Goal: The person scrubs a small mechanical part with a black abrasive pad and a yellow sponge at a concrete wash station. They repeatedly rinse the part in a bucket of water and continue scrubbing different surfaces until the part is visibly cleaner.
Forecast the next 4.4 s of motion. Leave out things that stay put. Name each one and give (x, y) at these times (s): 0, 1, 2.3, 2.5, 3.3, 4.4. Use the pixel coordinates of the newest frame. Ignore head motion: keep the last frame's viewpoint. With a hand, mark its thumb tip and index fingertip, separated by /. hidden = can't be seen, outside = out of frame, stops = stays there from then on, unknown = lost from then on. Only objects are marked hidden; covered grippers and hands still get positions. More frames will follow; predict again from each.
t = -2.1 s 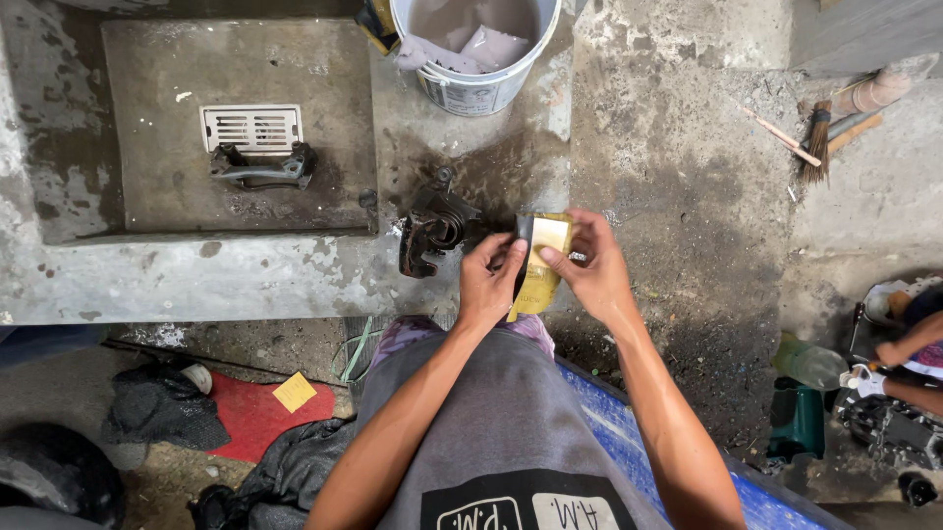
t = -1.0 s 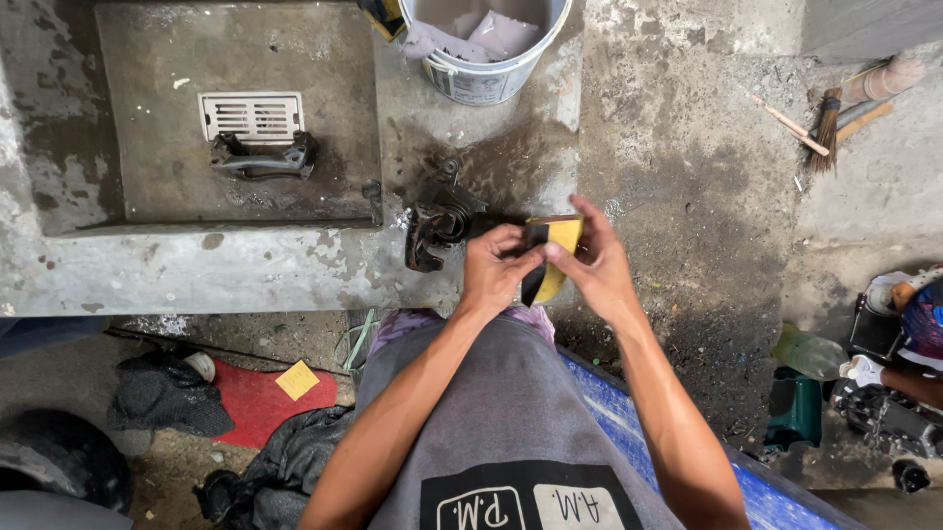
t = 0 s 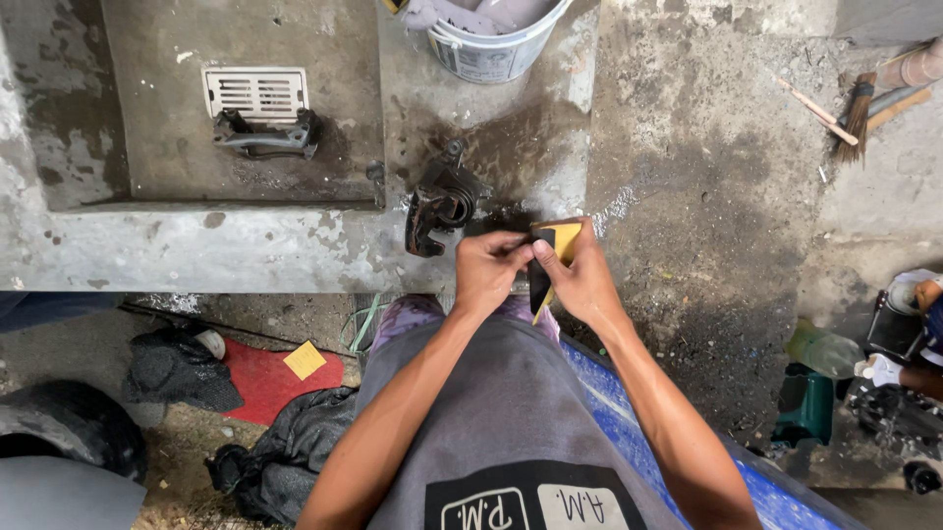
black metal brake caliper: (441, 205) (441, 205) (362, 139) (361, 139) (351, 135) (451, 182)
black and yellow sandpaper with small yellow sponge block: (548, 261) (514, 268) (498, 258) (430, 190) (412, 176) (506, 243)
left hand: (535, 247)/(532, 235) (462, 234)/(480, 220) (384, 186)/(356, 132) (390, 188)/(355, 133) (356, 150)/(312, 117) (431, 184)/(420, 151)
right hand: (538, 241)/(561, 229) (526, 231)/(519, 228) (488, 218)/(488, 212) (412, 170)/(413, 146) (395, 154)/(392, 133) (514, 218)/(521, 200)

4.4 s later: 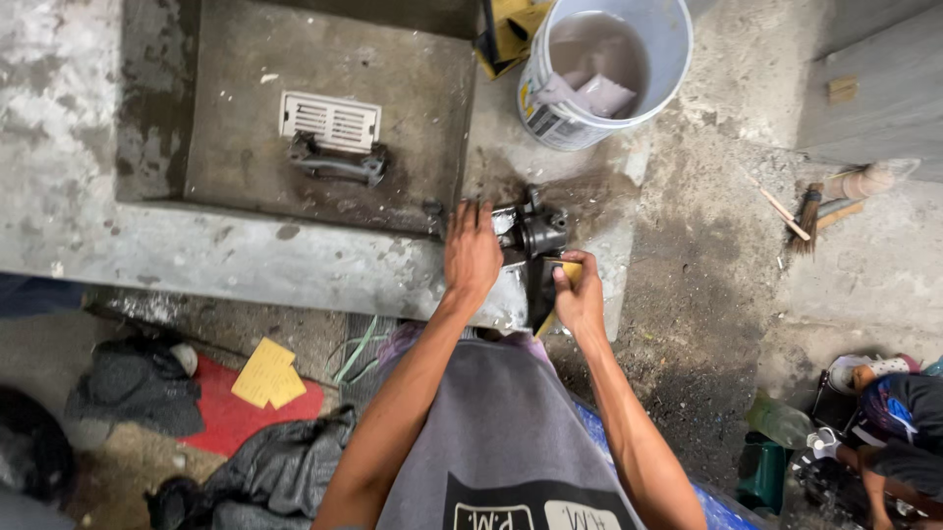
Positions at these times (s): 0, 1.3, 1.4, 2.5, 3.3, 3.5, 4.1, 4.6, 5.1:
black metal brake caliper: (526, 231) (519, 232) (518, 233) (600, 267) (596, 266) (590, 269) (586, 268) (580, 266) (576, 264)
black and yellow sandpaper with small yellow sponge block: (548, 290) (610, 262) (613, 260) (616, 241) (605, 261) (627, 221) (606, 220) (599, 226) (595, 249)
left hand: (491, 229)/(486, 199) (500, 272)/(477, 196) (500, 272)/(481, 200) (585, 300)/(622, 238) (589, 297)/(617, 238) (585, 294)/(616, 233) (571, 299)/(606, 238) (570, 296)/(601, 236) (563, 294)/(590, 229)
right hand: (558, 269)/(567, 254) (592, 284)/(589, 277) (597, 283)/(594, 275) (607, 256)/(606, 256) (605, 255)/(612, 251) (622, 238)/(618, 244) (593, 247)/(602, 246) (581, 253)/(612, 237) (585, 258)/(595, 255)

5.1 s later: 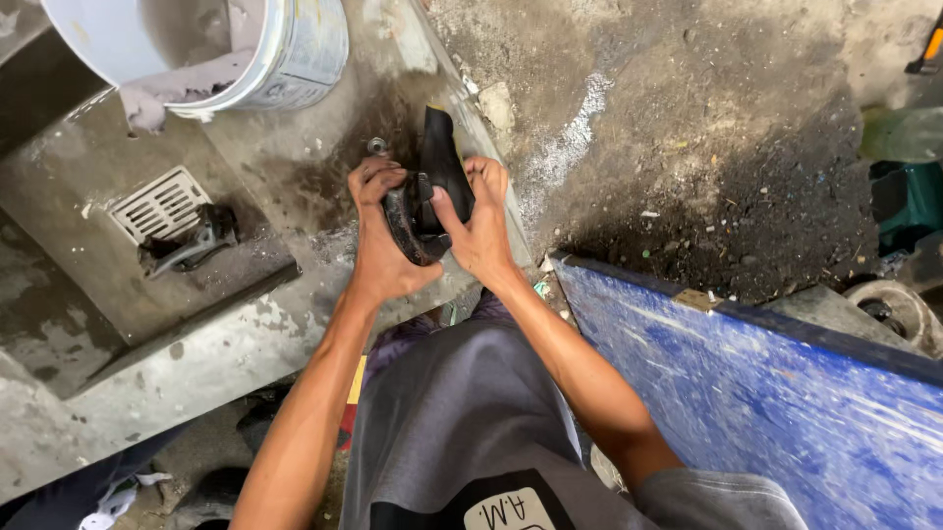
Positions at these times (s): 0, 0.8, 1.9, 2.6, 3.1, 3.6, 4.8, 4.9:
black and yellow sandpaper with small yellow sponge block: (443, 169) (432, 187) (440, 177) (523, 166) (528, 163) (511, 175) (530, 198) (533, 202)
left hand: (436, 247)/(394, 171) (440, 254)/(398, 183) (443, 237)/(396, 167) (435, 263)/(396, 169) (430, 261)/(386, 184) (449, 261)/(412, 193) (492, 201)/(493, 177) (505, 206)/(488, 176)
right hand: (436, 190)/(452, 174) (433, 207)/(459, 197) (443, 205)/(468, 194) (521, 185)/(543, 124) (526, 185)/(555, 117) (524, 187)/(526, 127) (544, 147)/(560, 125) (542, 155)/(557, 134)

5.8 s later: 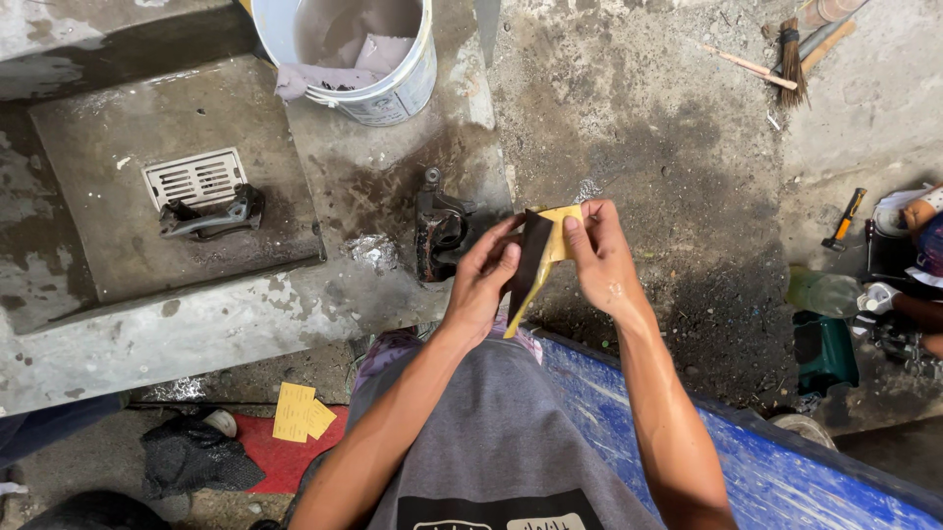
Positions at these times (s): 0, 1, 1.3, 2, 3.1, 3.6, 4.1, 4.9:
black and yellow sandpaper with small yellow sponge block: (539, 258) (527, 248) (526, 249) (550, 276) (537, 294) (492, 257) (479, 258) (476, 268)
left hand: (515, 246)/(519, 220) (518, 268)/(500, 224) (522, 264)/(498, 236) (534, 260)/(528, 244) (525, 297)/(512, 269) (467, 227)/(449, 197) (471, 207)/(446, 207) (467, 207)/(433, 216)
right hand: (571, 220)/(570, 220) (562, 223)/(571, 223) (564, 229)/(576, 225) (580, 231)/(561, 235) (524, 279)/(536, 264) (478, 250)/(488, 230) (471, 256)/(488, 228) (468, 256)/(488, 241)

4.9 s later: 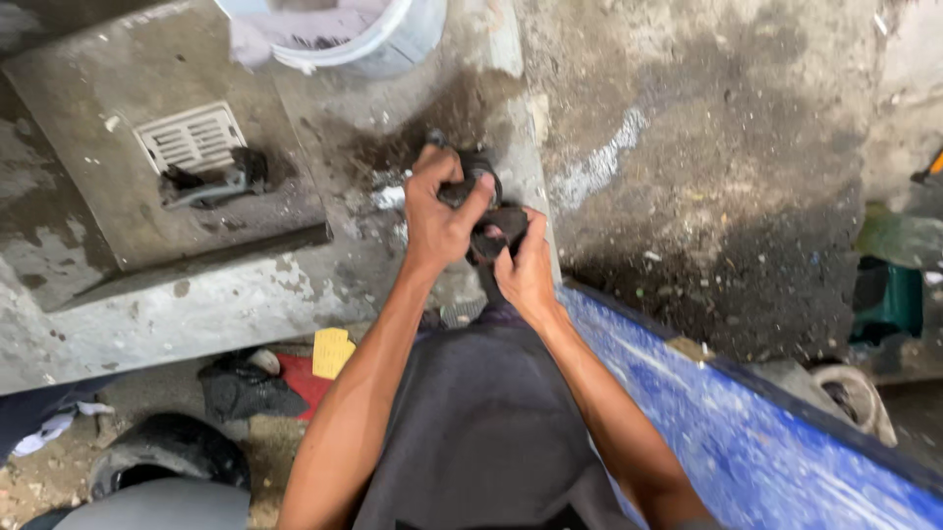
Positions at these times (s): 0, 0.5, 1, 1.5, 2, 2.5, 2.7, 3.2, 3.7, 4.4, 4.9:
black and yellow sandpaper with small yellow sponge block: (500, 238) (503, 223) (506, 216) (506, 218) (516, 228) (512, 189) (513, 204) (524, 192) (495, 175) (485, 186) (498, 208)
right hand: (490, 226)/(514, 206) (490, 206)/(521, 187) (487, 210)/(519, 186) (488, 214)/(516, 189) (507, 201)/(533, 179) (504, 192)/(534, 171) (495, 184)/(525, 160) (515, 160)/(531, 147) (501, 153)/(504, 154) (469, 193)/(498, 159) (483, 216)/(512, 189)

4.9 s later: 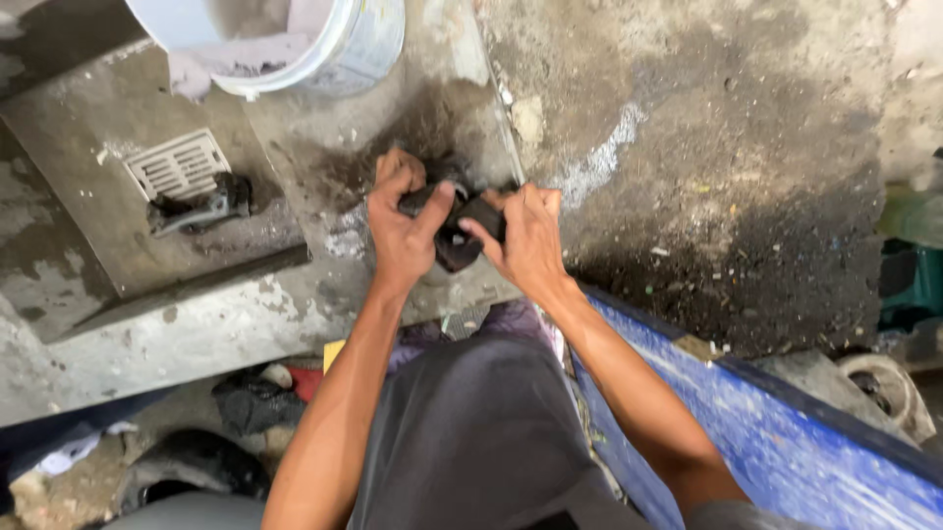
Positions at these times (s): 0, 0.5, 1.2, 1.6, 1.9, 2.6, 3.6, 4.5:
black metal brake caliper: (442, 213) (441, 208) (446, 223) (451, 201) (453, 210) (351, 219) (170, 96) (193, 66)
black and yellow sandpaper with small yellow sponge block: (480, 221) (492, 234) (480, 210) (481, 171) (458, 185) (404, 197) (349, 203) (349, 203)
gray wet rag: (246, 53) (246, 53) (246, 53) (246, 53) (246, 53) (246, 53) outside outside
left hand: (448, 192)/(413, 203) (452, 190)/(418, 206) (414, 150)/(427, 180) (405, 141)/(440, 167) (409, 133)/(438, 131) (270, 189)/(300, 210) (116, 49)/(119, 59) (166, 47)/(190, 69)
right hand: (465, 230)/(492, 201) (493, 240)/(523, 221) (480, 192)/(514, 171) (476, 148)/(507, 143) (453, 168)/(484, 163) (404, 159)/(439, 118) outside outside

